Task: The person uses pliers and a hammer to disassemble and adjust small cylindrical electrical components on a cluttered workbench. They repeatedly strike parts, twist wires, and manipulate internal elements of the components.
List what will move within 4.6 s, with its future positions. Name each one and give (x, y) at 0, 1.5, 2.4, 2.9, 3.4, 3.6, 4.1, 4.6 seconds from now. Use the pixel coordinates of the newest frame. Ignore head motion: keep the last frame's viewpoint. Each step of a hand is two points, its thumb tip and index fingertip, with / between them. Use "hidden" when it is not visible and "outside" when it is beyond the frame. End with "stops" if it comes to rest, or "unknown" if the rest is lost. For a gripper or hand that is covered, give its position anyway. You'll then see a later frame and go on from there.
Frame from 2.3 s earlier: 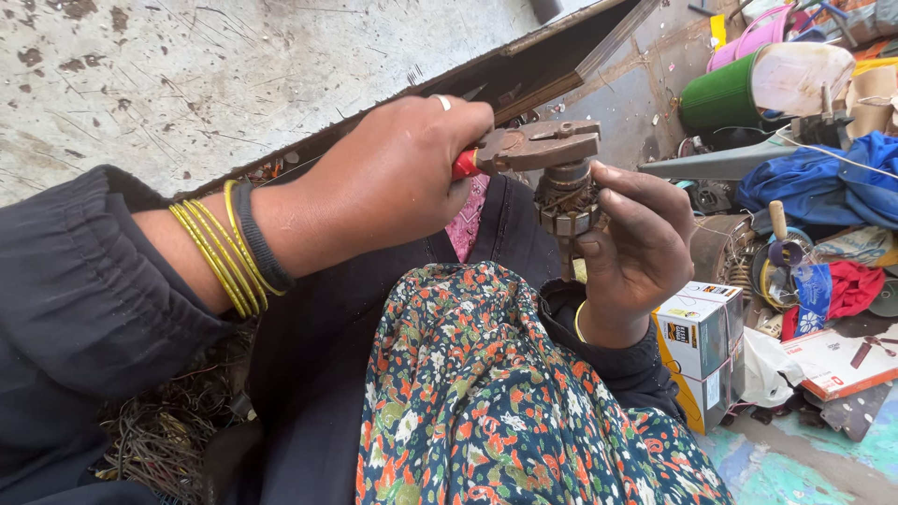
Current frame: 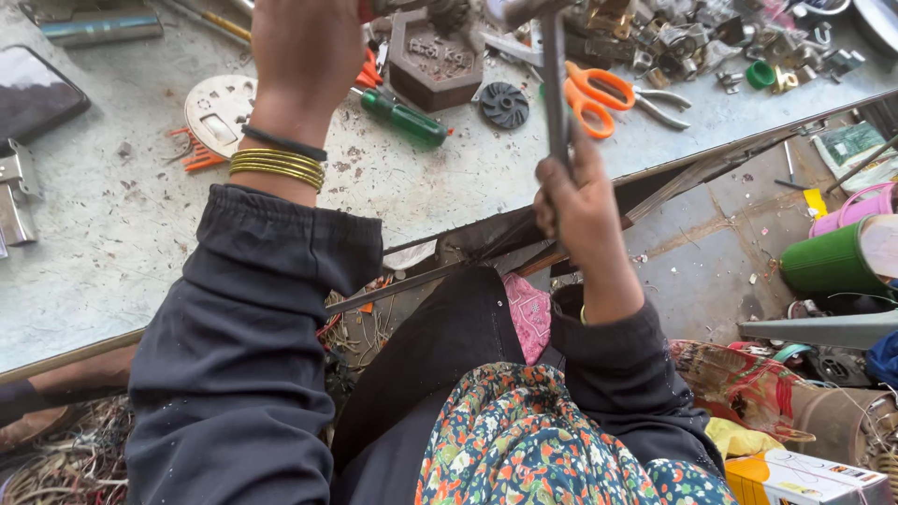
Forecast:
red-handled pliers: hidden outside (620, 370) (624, 415) (620, 427) (613, 432) (615, 445) (601, 449)
small motor armature with metal shaft: hidden outside (660, 380) (665, 413) (655, 405) (657, 408) (644, 414) (626, 413)
metal-handled hammer: (556, 95) (565, 119) hidden hidden hidden hidden hidden hidden
right hand: (546, 165)/(572, 108) (564, 171)/(582, 120) outside (707, 467)/(737, 426) (686, 457)/(709, 405) (676, 449)/(700, 405) (651, 442)/(679, 405) (626, 444)/(647, 394)

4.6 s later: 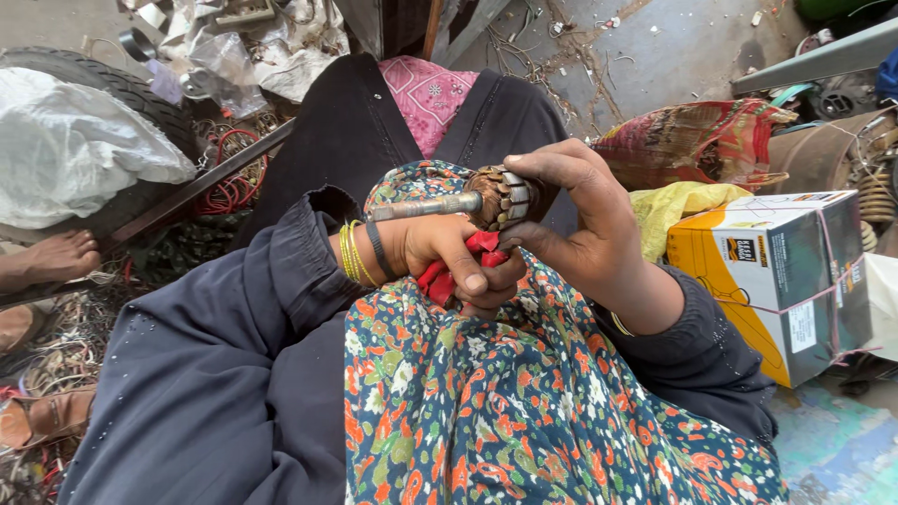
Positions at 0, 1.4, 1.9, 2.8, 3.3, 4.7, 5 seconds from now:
red-handled pliers: (474, 250) (461, 267) (457, 166) (451, 149) (468, 150) outside outside
small motor armature with metal shaft: (500, 198) (484, 209) (547, 186) (543, 184) (562, 185) (369, 9) outside
left hand: (475, 289)/(467, 281) (517, 276)/(497, 282) (499, 181)/(516, 193) (516, 216)/(528, 157) (528, 203)/(536, 147) (402, 44)/outside outside
right hand: (504, 237)/(522, 165) (497, 238)/(495, 180) (552, 226)/(584, 169) (577, 202)/(611, 130) (604, 195)/(635, 147) outside outside

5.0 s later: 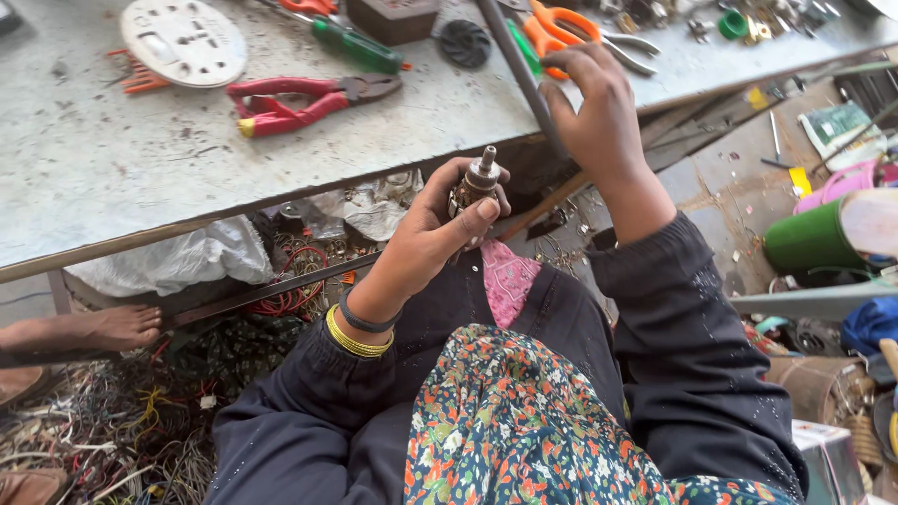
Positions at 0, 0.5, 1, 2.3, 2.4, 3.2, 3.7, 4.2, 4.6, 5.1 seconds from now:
small motor armature with metal shaft: (474, 194) (310, 131) (330, 133) (515, 257) (511, 256) (535, 303) (549, 308) (551, 309) (540, 312) (540, 316)
small orange-handled scissors: (306, 6) (306, 6) outside (558, 317) (575, 325) (573, 358) (591, 369) (587, 369) (572, 341) (576, 333)
left hand: (488, 204)/(499, 176) (293, 127)/(303, 104) (328, 128)/(324, 107) (539, 279)/(532, 238) (505, 255)/(521, 225) (517, 268)/(566, 275) (545, 299)/(571, 298) (549, 308)/(572, 308) (524, 276)/(567, 296) (516, 280)/(563, 294)
right hand: (545, 90)/(549, 64) (361, 22)/(359, 5) outside (558, 361)/(535, 306) (566, 370)/(545, 321) (571, 403)/(573, 351) (607, 410)/(601, 357) (602, 405)/(594, 354) (577, 370)/(587, 326) (583, 359)/(591, 319)

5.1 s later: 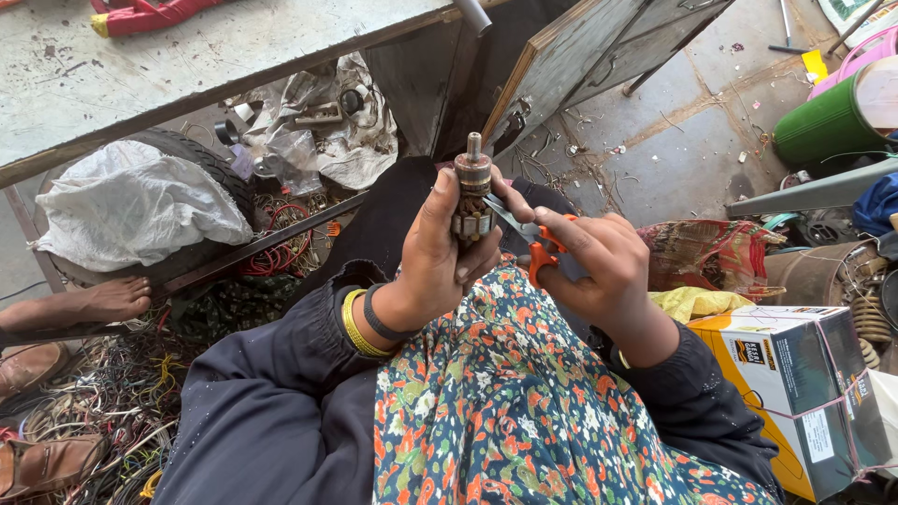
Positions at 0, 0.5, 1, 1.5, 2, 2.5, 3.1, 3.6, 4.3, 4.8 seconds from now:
small motor armature with metal shaft: (473, 210) (488, 210) (480, 184) (508, 222) (478, 188) (485, 195) (501, 216) (496, 202) (487, 190) (491, 187)
small orange-handled scissors: (530, 236) (552, 267) (567, 219) (570, 230) (567, 243) (561, 245) (564, 277) (558, 253) (539, 242) (543, 237)
left hand: (438, 170)/(498, 183) (474, 194)/(514, 184) (498, 202)/(505, 156) (490, 202)/(548, 200) (481, 199)/(511, 165) (478, 199)/(508, 166) (488, 204)/(526, 187) (484, 200)/(516, 172) (482, 200)/(497, 150) (497, 210)/(494, 155)
right hand: (541, 264)/(542, 214) (567, 312)/(539, 269) (571, 247)/(577, 206) (572, 245)/(578, 206) (578, 272)/(568, 227) (573, 271)/(560, 228) (578, 318)/(554, 272) (579, 284)/(561, 237) (544, 272)/(546, 225) (539, 267)/(553, 216)

